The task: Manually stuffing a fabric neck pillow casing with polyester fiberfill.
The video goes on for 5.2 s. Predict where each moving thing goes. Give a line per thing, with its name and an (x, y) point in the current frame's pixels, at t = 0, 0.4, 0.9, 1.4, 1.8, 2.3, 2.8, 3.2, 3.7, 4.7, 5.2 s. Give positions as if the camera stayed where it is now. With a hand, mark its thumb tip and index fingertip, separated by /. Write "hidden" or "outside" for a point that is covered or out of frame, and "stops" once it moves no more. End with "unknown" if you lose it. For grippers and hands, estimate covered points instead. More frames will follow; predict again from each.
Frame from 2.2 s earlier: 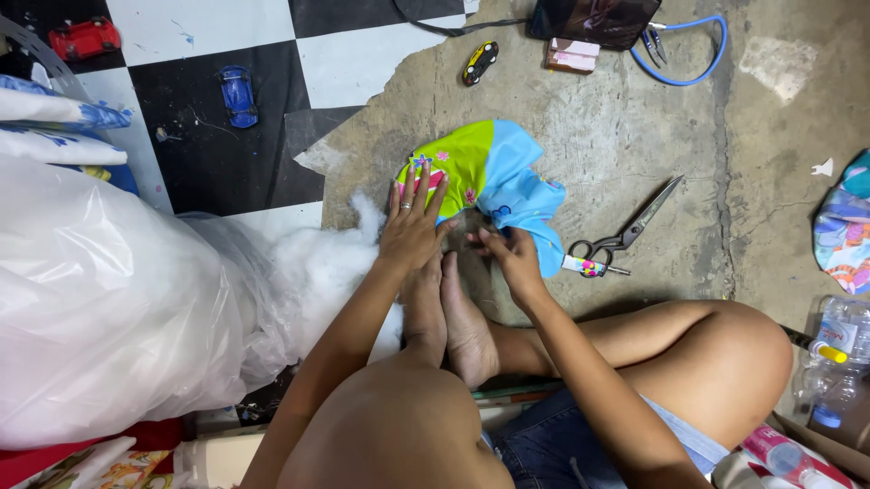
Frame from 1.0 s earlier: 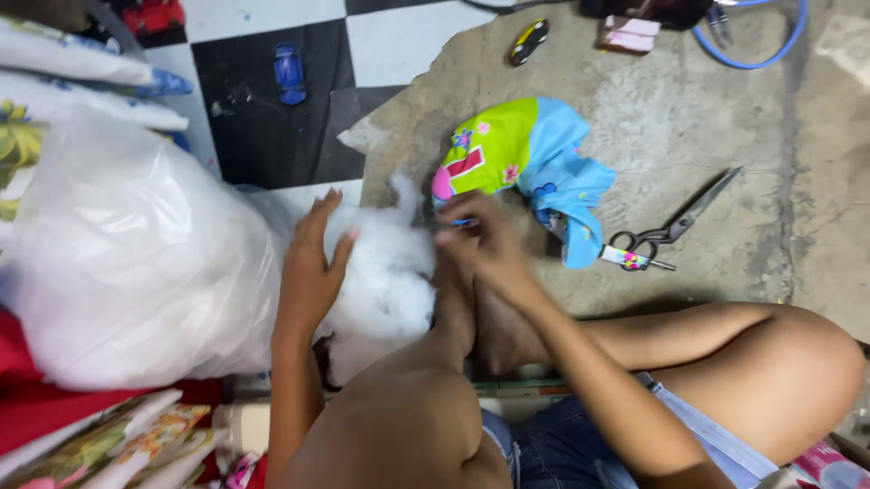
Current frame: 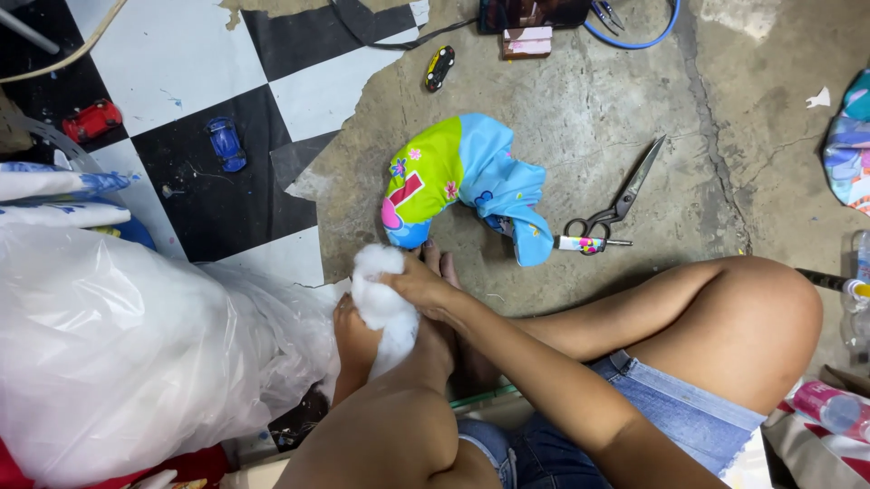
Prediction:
blue and green fabric neck pillow casing: (469, 166) (469, 166) (469, 166) (463, 154) (449, 193) (467, 195) (480, 193) (465, 187) (479, 188) (493, 172) (503, 182)
clump of white fiberfill: (381, 283) (398, 260) (471, 271) (461, 273) (499, 229) (504, 238) (517, 240) (518, 232) (542, 203) stops
left hand: (387, 316)/(360, 292) (374, 324)/(337, 289) (467, 245)/(473, 240) (481, 178)/(497, 154) (486, 220)/(487, 198) (481, 242)/(512, 199) (497, 246)/(521, 210) (479, 229)/(485, 196) (509, 237)/(514, 203) (514, 211)/(530, 177) (524, 211)/(515, 166)
right hand: (372, 271)/(369, 257) (411, 241)/(416, 232) (478, 272)/(498, 223) (456, 301)/(453, 268) (504, 226)/(505, 205) (510, 222)/(524, 201) (520, 206)/(531, 192) (503, 231)/(507, 210) (529, 207)/(548, 187) (536, 186)/(552, 178) (541, 185)/(552, 176)

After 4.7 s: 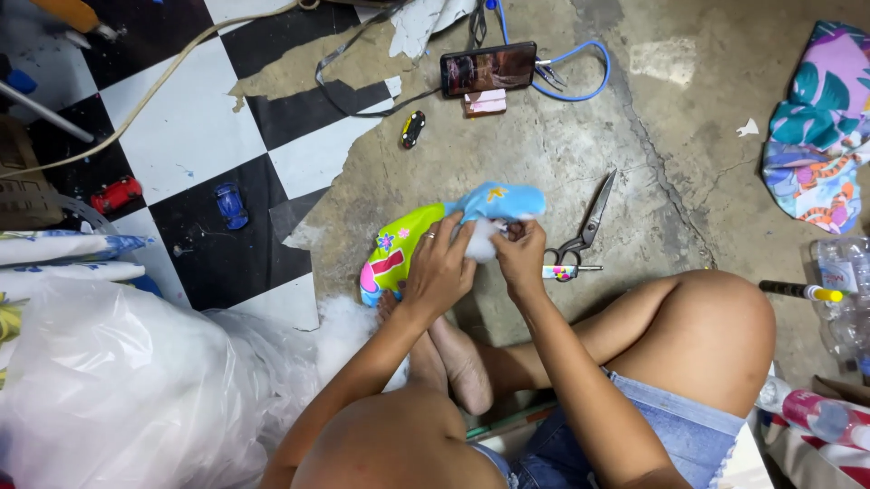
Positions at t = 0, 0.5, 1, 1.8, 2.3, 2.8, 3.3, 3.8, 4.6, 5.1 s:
blue and green fabric neck pillow casing: (446, 220) (453, 227) (441, 230) (453, 233) (424, 201) (428, 241) (434, 251) (427, 253) (425, 255) (433, 249)
left hand: (466, 250)/(473, 220) (470, 249)/(455, 211) (479, 254)/(464, 253) (490, 258)/(482, 246) (425, 158)/(414, 174) (376, 184)/(412, 206) (403, 194)/(411, 212) (400, 199)/(415, 210) (398, 213)/(416, 227) (428, 210)/(439, 217)
right hand: (487, 228)/(501, 221) (491, 227)/(499, 218) (477, 238)/(494, 231) (470, 236)/(476, 216) (449, 225)/(449, 204) (438, 301)/(433, 223) (437, 251)/(444, 241) (406, 279)/(418, 251) (403, 289)/(425, 283) (417, 316)/(412, 283)

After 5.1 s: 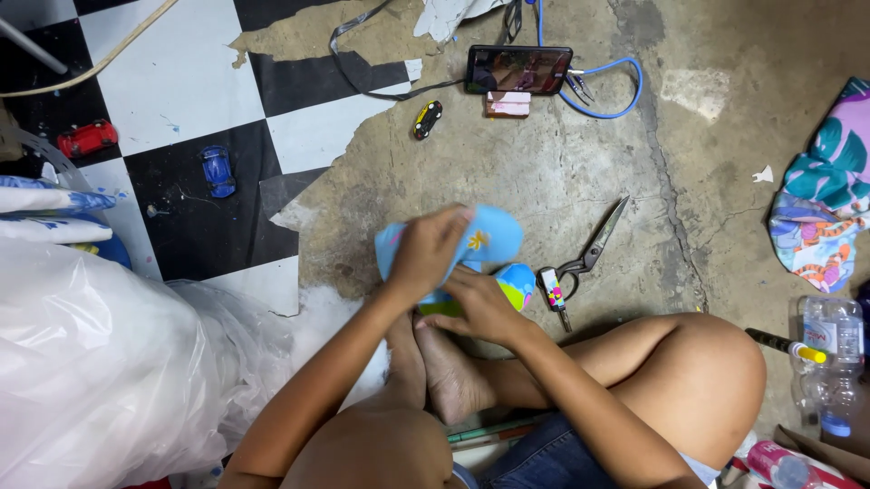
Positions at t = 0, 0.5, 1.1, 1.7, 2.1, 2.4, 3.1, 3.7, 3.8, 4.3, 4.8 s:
blue and green fabric neck pillow casing: (462, 258) (472, 252) (473, 260) (484, 246) (461, 282) (482, 272) (482, 297) (496, 267) (494, 272) (501, 267) (487, 276)
left hand: (466, 218)/(474, 224) (410, 207)/(411, 192) (429, 209)/(437, 242) (450, 213)/(449, 215) (462, 225)/(463, 234) (452, 215)/(443, 191) (480, 261)/(482, 263) (450, 242)/(448, 229) (450, 242)/(454, 233) (464, 268)/(438, 241) (454, 254)/(456, 243)
right hand: (428, 322)/(428, 286) (438, 280)/(466, 292) (428, 309)/(443, 277) (446, 248)/(460, 244) (423, 334)/(440, 312) (443, 293)/(454, 290) (439, 344)/(443, 325) (441, 311)/(467, 303) (421, 307)/(454, 291) (450, 282)/(476, 321) (431, 317)/(437, 301)

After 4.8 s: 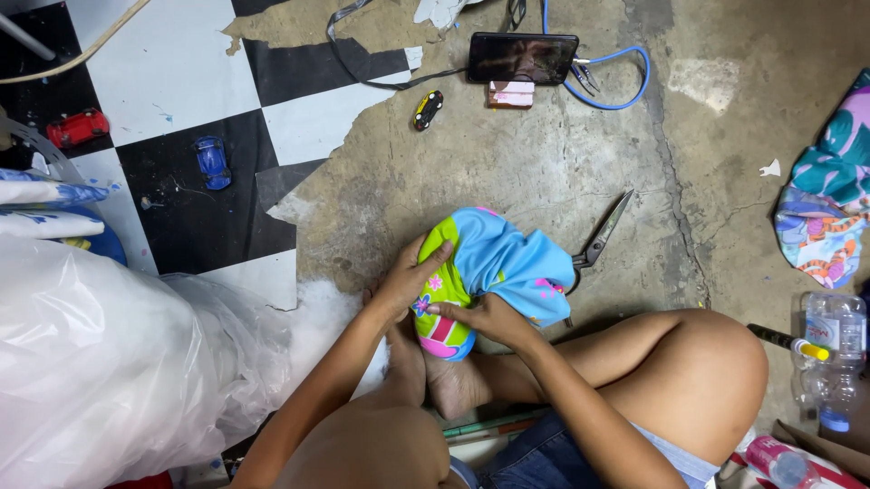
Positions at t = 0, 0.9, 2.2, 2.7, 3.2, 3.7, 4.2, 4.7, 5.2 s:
blue and green fabric neck pillow casing: (487, 269) (495, 254) (490, 242) (479, 251) (479, 252) (479, 252) (489, 237) (485, 236) (481, 244)
left hand: (453, 247)/(456, 235) (449, 251)/(448, 252) (435, 243)/(432, 244) (439, 249)/(439, 252) (449, 240)/(439, 248) (443, 239)/(446, 253) (448, 246)/(441, 241) (431, 240)/(429, 237) (435, 242)/(436, 246)
right hand: (430, 311)/(435, 295) (459, 255)/(474, 313) (450, 259)/(459, 274) (425, 284)/(440, 281) (426, 284)/(431, 288) (423, 260)/(443, 305) (460, 220)/(458, 267) (428, 252)/(453, 256) (435, 262)/(441, 253)

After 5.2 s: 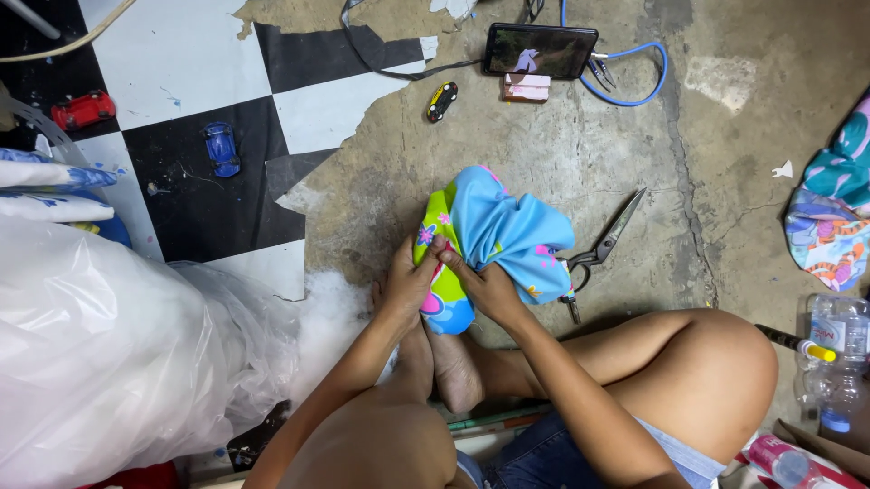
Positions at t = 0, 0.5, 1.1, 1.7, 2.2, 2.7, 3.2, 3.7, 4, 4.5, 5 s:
blue and green fabric neck pillow casing: (489, 239) (483, 246) (498, 234) (485, 230) (483, 224) (472, 223) (485, 204) (490, 196) (488, 208) (489, 211) (473, 228)
left hand: (444, 236)/(443, 240) (428, 231)/(430, 245) (456, 238)/(450, 229) (432, 214)/(440, 221) (417, 205)/(433, 219) (414, 205)/(429, 213) (464, 258)/(449, 216) (464, 250)/(447, 209) (458, 248)/(448, 212) (447, 224)/(444, 225) (439, 236)/(440, 244)
right hand: (443, 256)/(448, 247) (426, 275)/(456, 301) (456, 225)/(458, 270) (441, 263)/(454, 234) (433, 251)/(446, 228) (424, 263)/(428, 239) (457, 226)/(464, 213) (458, 229)/(468, 219) (459, 255)/(465, 229) (466, 227)/(477, 215) (424, 307)/(448, 288)

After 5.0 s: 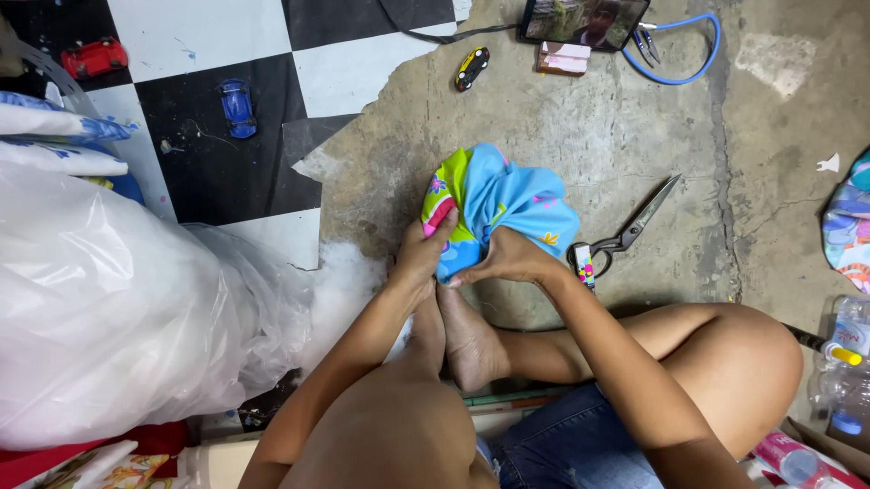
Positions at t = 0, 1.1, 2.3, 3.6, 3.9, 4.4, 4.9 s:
blue and green fabric neck pillow casing: (496, 204) (519, 205) (509, 207) (467, 187) (474, 188) stops
clump of white fiberfill: (347, 283) (347, 283) (347, 283) (347, 283) (336, 310) (382, 270) (417, 257)
left hand: (458, 211)/(458, 219) (454, 200)/(459, 208) (474, 225)/(465, 208) (425, 191)/(428, 181) (313, 238)/(314, 212) (385, 302)/(363, 266) (377, 312)/(373, 269)
right hand: (439, 284)/(464, 265) (471, 228)/(490, 209) (472, 241)/(494, 199) (451, 252)/(437, 223) (315, 344)/(310, 274) (352, 280)/(369, 208) (421, 250)/(427, 235)

